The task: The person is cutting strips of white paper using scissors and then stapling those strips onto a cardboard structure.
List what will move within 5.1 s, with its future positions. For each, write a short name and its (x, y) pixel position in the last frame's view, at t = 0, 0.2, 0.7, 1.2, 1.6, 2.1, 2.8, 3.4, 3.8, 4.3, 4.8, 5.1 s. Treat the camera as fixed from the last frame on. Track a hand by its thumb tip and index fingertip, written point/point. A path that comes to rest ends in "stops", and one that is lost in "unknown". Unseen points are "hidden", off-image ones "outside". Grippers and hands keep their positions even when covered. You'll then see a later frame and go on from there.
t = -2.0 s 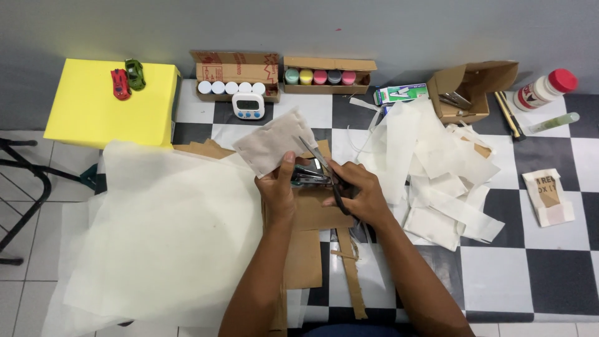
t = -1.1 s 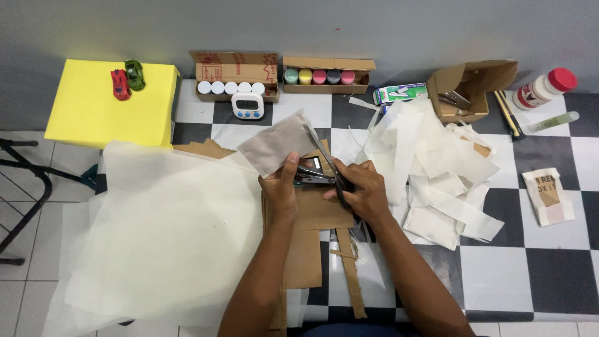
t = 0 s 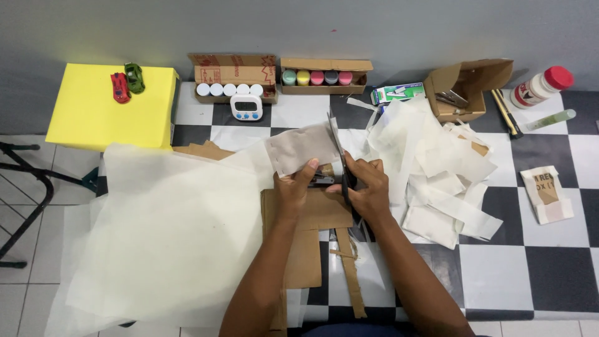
black-handled scissors: (343, 161) (348, 157) (384, 145) (354, 164) (331, 169) (330, 169) (332, 169) (336, 166) (339, 163) (343, 160) (348, 158) (362, 158)
small white paper packet: (301, 149) (309, 150) (333, 162) (294, 140) (264, 136) (272, 136) (281, 138) (294, 139) (304, 141) (310, 145) (323, 153) (333, 156)
left hand: (314, 160)/(306, 147) (323, 163)/(313, 151) (334, 180)/(331, 174) (311, 156)/(306, 161) (285, 149)/(279, 148) (292, 151)/(289, 153) (297, 154)/(296, 161) (309, 158)/(306, 168) (318, 158)/(313, 167) (324, 162)/(320, 167) (335, 167)/(327, 176) (338, 173)/(330, 175)
right hand: (327, 190)/(345, 154) (333, 183)/(350, 152) (354, 164)/(366, 144) (333, 179)/(345, 146) (320, 200)/(329, 159) (321, 198)/(328, 158) (323, 193)/(331, 158) (325, 190)/(336, 157) (328, 189)/(341, 156) (331, 187)/(345, 156) (332, 185)/(352, 152) (340, 177)/(359, 144)

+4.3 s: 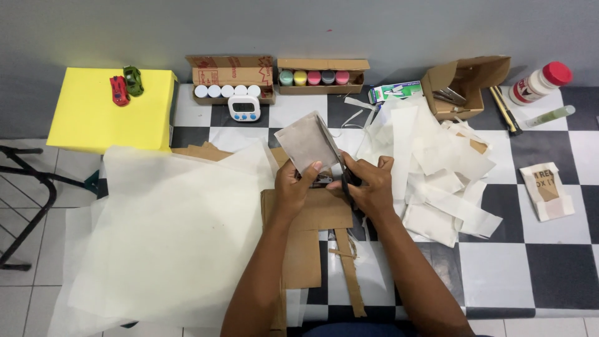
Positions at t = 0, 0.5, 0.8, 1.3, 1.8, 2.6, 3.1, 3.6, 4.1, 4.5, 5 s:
black-handled scissors: (340, 159) (346, 157) (360, 156) (382, 144) (344, 154) (343, 174) (345, 179) stops
small white paper packet: (307, 144) (320, 152) (330, 155) (341, 160) (289, 135) (303, 145) (324, 154) (316, 152) (305, 147) (299, 145) (295, 154)
translucent white paper sheet: (393, 139) (393, 139) (393, 139) (393, 139) (393, 139) (393, 139) (393, 139) (449, 115) (335, 126) (312, 123) (293, 131)
left hand: (321, 162)/(317, 167) (331, 167)/(324, 175) (335, 172)/(327, 175) (337, 179)/(328, 180) (292, 153)/(282, 152) (294, 153)/(284, 142) (326, 163)/(319, 153) (313, 157)/(312, 153) (288, 150)/(303, 145) (297, 148)/(295, 138) (289, 150)/(282, 136)
right hand: (328, 186)/(342, 155) (330, 185)/(349, 151) (338, 176)/(356, 143) (354, 162)/(367, 143) (333, 170)/(345, 155) (343, 181)/(339, 159) (349, 165)/(353, 147) (438, 137)/(458, 114) (321, 167)/(325, 177) (363, 152)/(375, 135) (358, 153)/(368, 127)

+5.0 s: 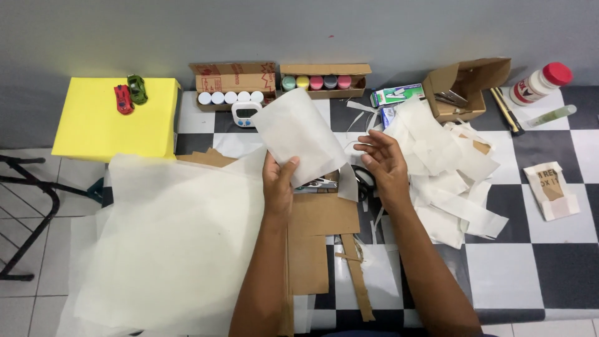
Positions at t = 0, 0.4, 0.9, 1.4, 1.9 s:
small white paper packet: (301, 159) (324, 169) (322, 160) (322, 159) hidden
translucent white paper sheet: (299, 137) (321, 145) (342, 143) (343, 142) (335, 138)
left hand: (295, 155)/(287, 141) (312, 164)/(309, 151) (321, 167)/(323, 153) (315, 165)/(319, 152) (307, 175)/(302, 162)
right hand: (364, 156)/(373, 130) (360, 164)/(366, 131) (372, 154)/(392, 121) (374, 153)/(394, 123) (369, 169)/(375, 149)

